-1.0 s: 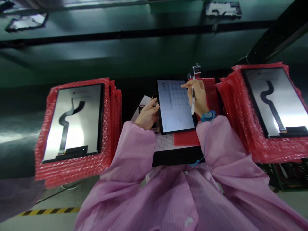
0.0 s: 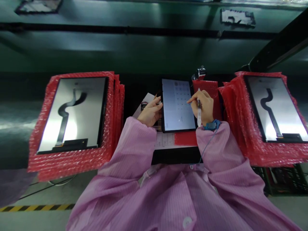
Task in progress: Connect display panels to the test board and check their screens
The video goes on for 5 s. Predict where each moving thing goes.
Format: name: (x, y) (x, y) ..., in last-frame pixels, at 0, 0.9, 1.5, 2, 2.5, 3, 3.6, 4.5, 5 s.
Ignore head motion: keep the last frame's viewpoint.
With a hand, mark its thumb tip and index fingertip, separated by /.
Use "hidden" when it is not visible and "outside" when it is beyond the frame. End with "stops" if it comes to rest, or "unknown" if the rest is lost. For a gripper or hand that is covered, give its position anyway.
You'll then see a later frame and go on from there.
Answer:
white and clear pen: (199, 108) (188, 100) (196, 110) (203, 104) (203, 102) (213, 119) (192, 148) (187, 153) (187, 153)
left hand: (163, 104)/(165, 95) (163, 104)/(165, 96) (164, 104)/(165, 96) (162, 104)/(166, 96) (159, 99)/(168, 97) (160, 98)/(169, 97) (161, 95)/(167, 94) stops
right hand: (192, 101)/(189, 104) (181, 95)/(178, 90) (185, 101)/(182, 105) (197, 93)/(194, 97) (196, 91)/(193, 91) (201, 106)/(202, 104) (171, 138)/(176, 142) (169, 142)/(175, 152) (170, 142)/(177, 152)

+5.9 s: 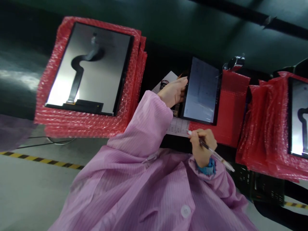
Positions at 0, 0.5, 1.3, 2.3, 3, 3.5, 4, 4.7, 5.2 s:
black tablet with lit screen: (202, 90) (212, 83) (207, 88) (207, 88) (213, 83) (205, 90) (206, 93) (207, 96) (207, 96)
white and clear pen: (212, 151) (212, 144) (212, 158) (207, 144) (217, 146) (212, 149) (251, 93) (227, 95) (226, 104)
left hand: (188, 78)/(195, 76) (206, 77)/(216, 68) (195, 84)/(200, 72) (193, 84)/(199, 71) (209, 81)/(223, 75) (195, 81)/(202, 72) (190, 89)/(198, 78) (189, 88)/(195, 82) (190, 85)/(197, 83)
right hand: (192, 131)/(195, 138) (203, 135)/(207, 130) (201, 142)/(198, 133) (191, 130)/(195, 140) (197, 131)/(200, 140) (192, 132)/(195, 141) (250, 76)/(242, 76) (225, 84)/(218, 84) (222, 96)/(219, 98)

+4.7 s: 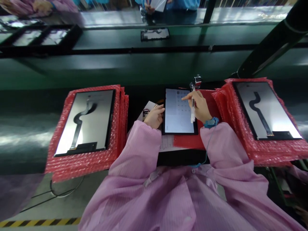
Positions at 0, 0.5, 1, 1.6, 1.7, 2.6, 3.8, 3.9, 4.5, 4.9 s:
white and clear pen: (193, 107) (196, 112) (189, 105) (195, 111) (193, 111) (214, 125) (190, 154) stops
right hand: (188, 100)/(183, 100) (191, 107)/(189, 110) (185, 100)/(180, 99) (188, 104)/(185, 106) (188, 104)/(185, 106) (205, 112)/(201, 108) (174, 144)/(175, 144) (174, 144)/(175, 144) (172, 146)/(180, 154) (172, 145)/(180, 153)

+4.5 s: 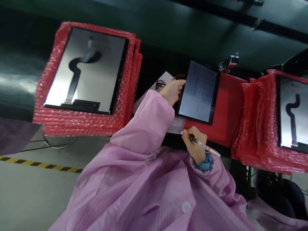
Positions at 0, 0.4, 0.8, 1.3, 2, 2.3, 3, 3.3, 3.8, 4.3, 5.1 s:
black tablet with lit screen: (199, 92) (199, 92) (199, 91) (199, 92) (203, 88) (206, 85) (207, 85) (207, 87) (207, 88) (207, 88) (206, 90)
white and clear pen: (201, 144) (200, 144) (202, 144) (202, 143) (197, 139) (215, 135) (212, 150) (203, 147) (207, 144) stops
left hand: (185, 81)/(191, 81) (184, 81)/(191, 81) (185, 80)/(191, 81) (184, 81)/(191, 81) (191, 83)/(198, 75) (193, 76)/(205, 68) (199, 80)/(208, 72) (196, 81)/(205, 73) (194, 81)/(201, 71) (194, 81)/(199, 74) (192, 83)/(197, 76)
right hand: (184, 130)/(189, 141) (184, 129)/(189, 139) (185, 129)/(191, 140) (186, 129)/(191, 140) (195, 130)/(192, 132) (210, 127)/(211, 128) (207, 140)/(206, 128) (192, 134)/(188, 129) (191, 130)/(194, 130) (192, 130)/(196, 139) (193, 132)/(198, 141)

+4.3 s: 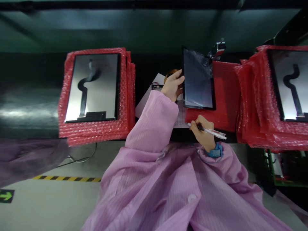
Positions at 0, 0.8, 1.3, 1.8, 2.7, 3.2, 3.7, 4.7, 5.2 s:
black tablet with lit screen: (198, 80) (198, 82) (196, 84) (195, 85) (195, 68) (195, 71) (195, 70) (196, 73) (195, 75)
white and clear pen: (207, 131) (207, 132) (219, 125) (216, 122) (210, 123) (217, 112) (220, 111) (210, 131) (215, 128)
left hand: (185, 76)/(188, 68) (184, 77)/(187, 70) (184, 83)/(186, 78) (184, 86)/(182, 82) (170, 70)/(176, 63) (171, 71)/(175, 65) (172, 71)/(175, 63) (174, 73)/(177, 64) (176, 74)/(178, 64)
right hand: (192, 121)/(197, 129) (193, 123)/(199, 130) (217, 118)/(215, 111) (209, 117)/(214, 114) (200, 118)/(201, 114) (216, 109)/(210, 111) (211, 110)/(214, 111) (192, 122)/(189, 121) (196, 119)/(202, 128)

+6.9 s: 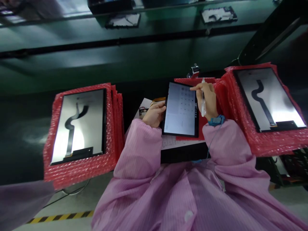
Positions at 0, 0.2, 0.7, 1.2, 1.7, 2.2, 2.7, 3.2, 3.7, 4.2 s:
white and clear pen: (203, 98) (206, 105) (208, 111) (202, 104) (200, 111) (212, 106) (211, 115) (209, 128) (210, 152) (206, 145)
red bubble wrap bag: (201, 119) (201, 119) (201, 119) (201, 119) (201, 119) (201, 119) (201, 119) (203, 107) (200, 106) (200, 106)
right hand: (195, 89)/(191, 92) (198, 97)/(196, 101) (196, 102)/(193, 104) (193, 98)/(190, 99) (189, 105)/(187, 109) (203, 95)/(200, 99) (204, 111)/(205, 106) (202, 123)/(204, 114) (194, 143)/(191, 141) (186, 137)/(192, 144)

